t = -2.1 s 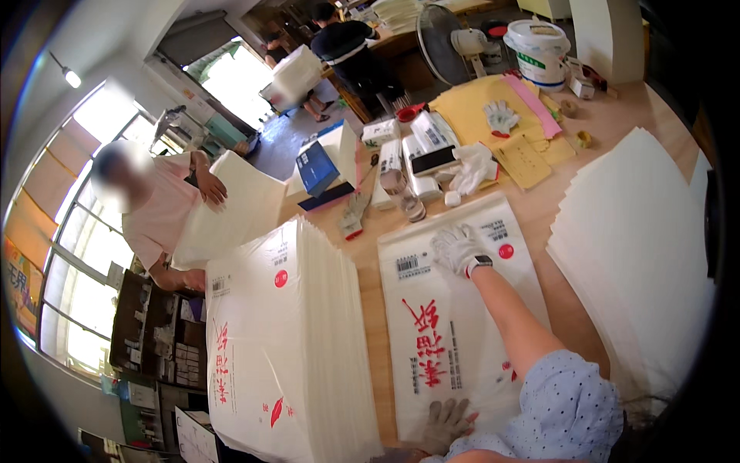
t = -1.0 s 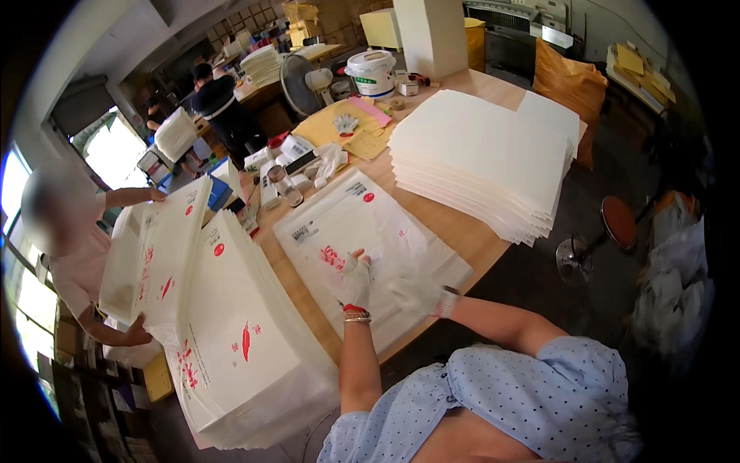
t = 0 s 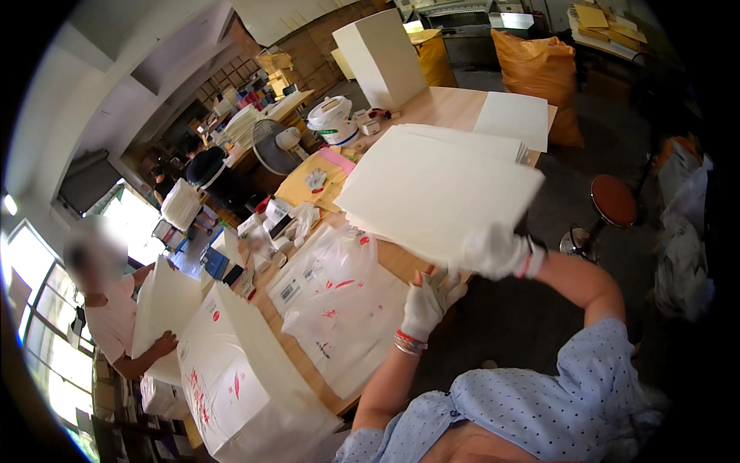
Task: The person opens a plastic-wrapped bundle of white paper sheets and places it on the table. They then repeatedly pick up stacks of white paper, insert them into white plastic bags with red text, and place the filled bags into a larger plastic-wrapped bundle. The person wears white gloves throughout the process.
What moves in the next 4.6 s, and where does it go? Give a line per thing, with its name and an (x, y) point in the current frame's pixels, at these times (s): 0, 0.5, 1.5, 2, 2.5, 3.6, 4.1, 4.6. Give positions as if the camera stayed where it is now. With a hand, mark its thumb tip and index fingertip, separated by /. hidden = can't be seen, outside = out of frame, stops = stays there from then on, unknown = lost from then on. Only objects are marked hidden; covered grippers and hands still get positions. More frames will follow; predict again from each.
plastic bag with red text: (341, 301) (341, 301) (334, 300) (350, 275) (347, 277) (357, 329) (199, 380) (217, 364)
sheaf of white paper: (439, 197) (446, 256) (448, 280) (408, 294) (400, 328) (368, 326) (208, 373) hidden
left hand: (424, 274)/(439, 265) (444, 349)/(430, 322) (328, 320)/(310, 306) (415, 313)/(402, 288) (320, 338)/(318, 330) (346, 400)/(346, 401) (191, 454)/(187, 449) (384, 369)/(379, 366)
right hand: (465, 276)/(466, 266) (453, 315)/(448, 303) (479, 352)/(478, 341) (414, 308)/(420, 292) (407, 274)/(404, 256) (455, 318)/(451, 316) (283, 403)/(283, 406) (410, 371)/(409, 371)

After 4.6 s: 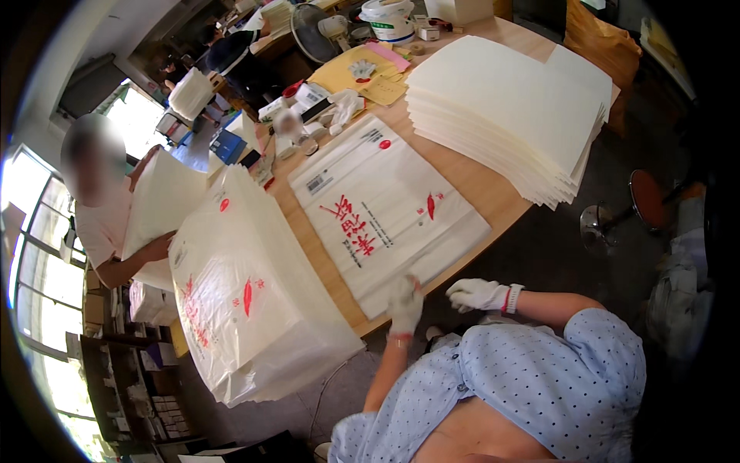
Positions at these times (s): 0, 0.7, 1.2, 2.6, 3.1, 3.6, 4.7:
plastic bag with red text: (387, 214) (381, 208) (401, 190) (398, 197) (393, 184) (374, 179) (374, 246)
sheaf of white paper: (509, 98) (509, 98) (509, 98) (522, 183) (458, 226) (416, 236) (373, 246)
left hand: (417, 291)/(412, 287) (364, 217)/(369, 217) (368, 184)/(353, 162) (415, 186)/(383, 167) (431, 180)/(437, 168) (354, 239)/(352, 227) (337, 339)/(342, 344)
right hand: (452, 298)/(447, 298) (432, 233)/(434, 231) (421, 232)/(415, 225) (531, 245)/(531, 230) (477, 235)/(476, 226) (448, 179)/(448, 162) (465, 275)/(452, 266)

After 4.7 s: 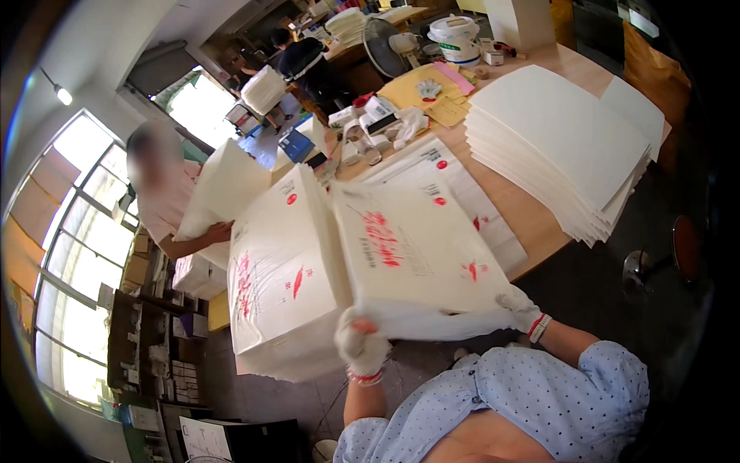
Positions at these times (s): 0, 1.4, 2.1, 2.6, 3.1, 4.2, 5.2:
plastic bag with red text: (416, 255) (280, 266) stops
plastic bag with red text: (474, 208) (436, 218) (442, 212) (444, 212) (444, 212) (430, 183) (449, 260)
sheaf of white paper: (557, 130) (557, 130) (557, 130) (575, 123) (560, 222) (468, 245) (449, 262)
left hand: (364, 328)/(368, 334) (442, 256)/(441, 263) (409, 205)/(396, 182) (539, 238)/(543, 229) (522, 291)/(523, 263) (479, 248)/(478, 226) (414, 367)/(415, 366)
right hand: (496, 298)/(487, 288) (456, 271)/(455, 269) (512, 244)/(508, 227) (600, 182)/(600, 170) (590, 260)/(582, 253) (503, 216)/(510, 196) (546, 311)/(543, 302)

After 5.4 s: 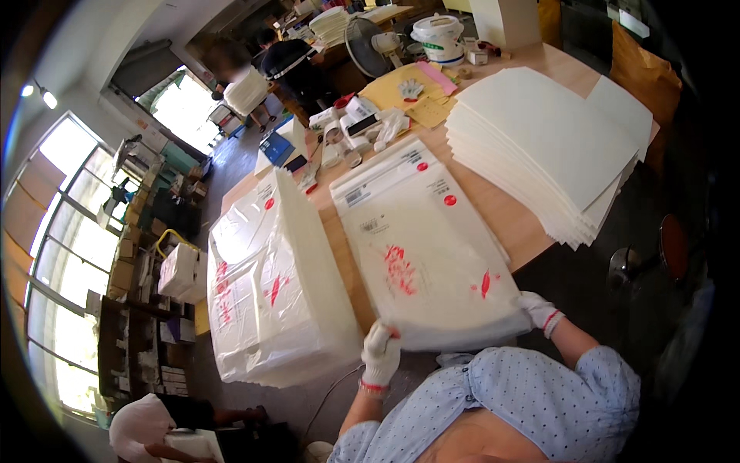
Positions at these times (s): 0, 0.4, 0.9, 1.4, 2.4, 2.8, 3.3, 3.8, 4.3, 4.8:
plastic bag with red text: (430, 260) (252, 268) (256, 278) stops
sheaf of white paper: (430, 260) (253, 262) hidden hidden hidden hidden hidden hidden hidden hidden
plastic bag with red text: (379, 174) (379, 174) (379, 174) (415, 227) (425, 216) (425, 216) (425, 216) (412, 214) (402, 193) (422, 242)
sheaf of white paper: (546, 130) (546, 130) (546, 130) (546, 130) (554, 127) (555, 205) (535, 217) (479, 263) (442, 255) (432, 268)
left hand: (390, 340)/(391, 341) (190, 367)/(194, 364) (408, 336)/(407, 333) (433, 271)/(428, 275) (400, 225)/(391, 203) (497, 254)/(505, 239) (479, 263)/(463, 235) (426, 186)/(425, 185) (422, 252)/(420, 239) (388, 333)/(384, 333)
right hand: (518, 295)/(508, 294) (340, 308)/(337, 316) (450, 323)/(448, 323) (453, 289)/(449, 292) (577, 207)/(578, 180) (581, 252)/(578, 241) (535, 270)/(538, 261) (512, 285)/(512, 279) (477, 201)/(483, 190) (511, 272)/(509, 241)

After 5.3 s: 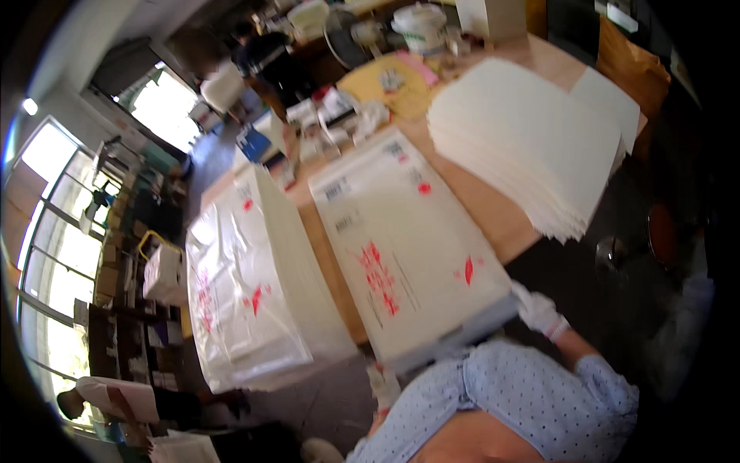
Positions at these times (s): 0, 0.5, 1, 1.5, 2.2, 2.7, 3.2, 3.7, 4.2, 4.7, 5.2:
plastic bag with red text: (416, 260) (288, 274) (243, 281) (239, 273) stops
sheaf of white paper: (416, 260) (293, 265) hidden hidden hidden hidden hidden hidden hidden hidden hidden
plastic bag with red text: (358, 168) (358, 168) (358, 168) (398, 225) (400, 206) (409, 204) (409, 204) (409, 204) (401, 196) (405, 192) (403, 220)
sheaf of white paper: (532, 127) (532, 127) (532, 127) (532, 127) (532, 127) (577, 114) (612, 226) (545, 238) (438, 273) (425, 243) (418, 261)
left hand: (385, 368)/(385, 367) (231, 383)/(221, 367) (294, 371)/(296, 369) (420, 267)/(421, 273) (370, 201)/(367, 182) (396, 225)/(383, 204) (473, 263)/(483, 241) (434, 255)/(418, 230) (389, 169)/(395, 161) (441, 258)/(448, 239) (369, 301)/(361, 302)
right hand: (520, 306)/(518, 286) (406, 279)/(404, 271) (374, 354)/(375, 357) (476, 302)/(473, 301) (404, 237)/(404, 236) (589, 222)/(592, 187) (580, 259)/(580, 251) (528, 278)/(531, 268) (513, 301)/(513, 294) (475, 209)/(484, 193) (496, 246)/(496, 239)

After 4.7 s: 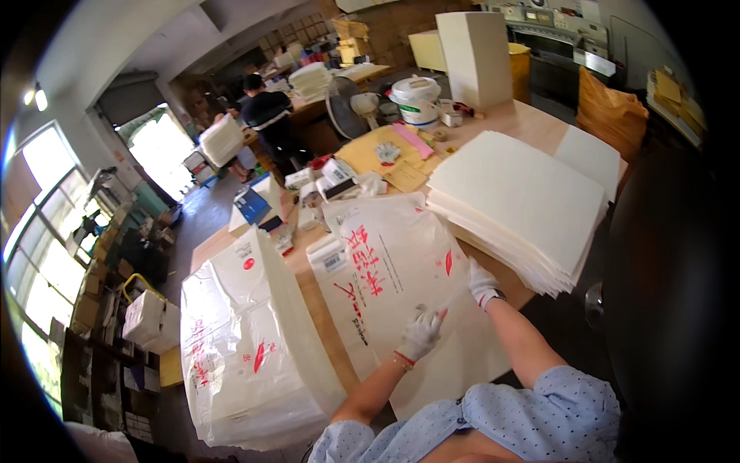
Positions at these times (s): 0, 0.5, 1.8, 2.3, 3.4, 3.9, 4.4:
plastic bag with red text: (402, 264) (400, 292) (232, 338) (244, 333) stops
sheaf of white paper: (434, 313) (417, 336) (228, 333) hidden hidden hidden hidden
plastic bag with red text: (341, 295) (341, 295) (341, 295) (398, 296) (408, 286) (424, 284) (424, 284)
sheaf of white paper: (520, 191) (520, 191) (520, 191) (520, 191) (520, 191) (581, 191) (609, 305)
left hand: (439, 326)/(446, 307) (366, 369)/(358, 370) (165, 419)/(159, 411) (429, 350)/(425, 346) (391, 266)/(380, 246) (485, 315)/(485, 300) (484, 342)/(488, 321)
right hand: (468, 277)/(476, 262) (489, 309)/(488, 303) (310, 399)/(305, 401) (471, 362)/(469, 363) (426, 324)/(423, 319) (569, 251)/(570, 237) (590, 295)/(579, 297)

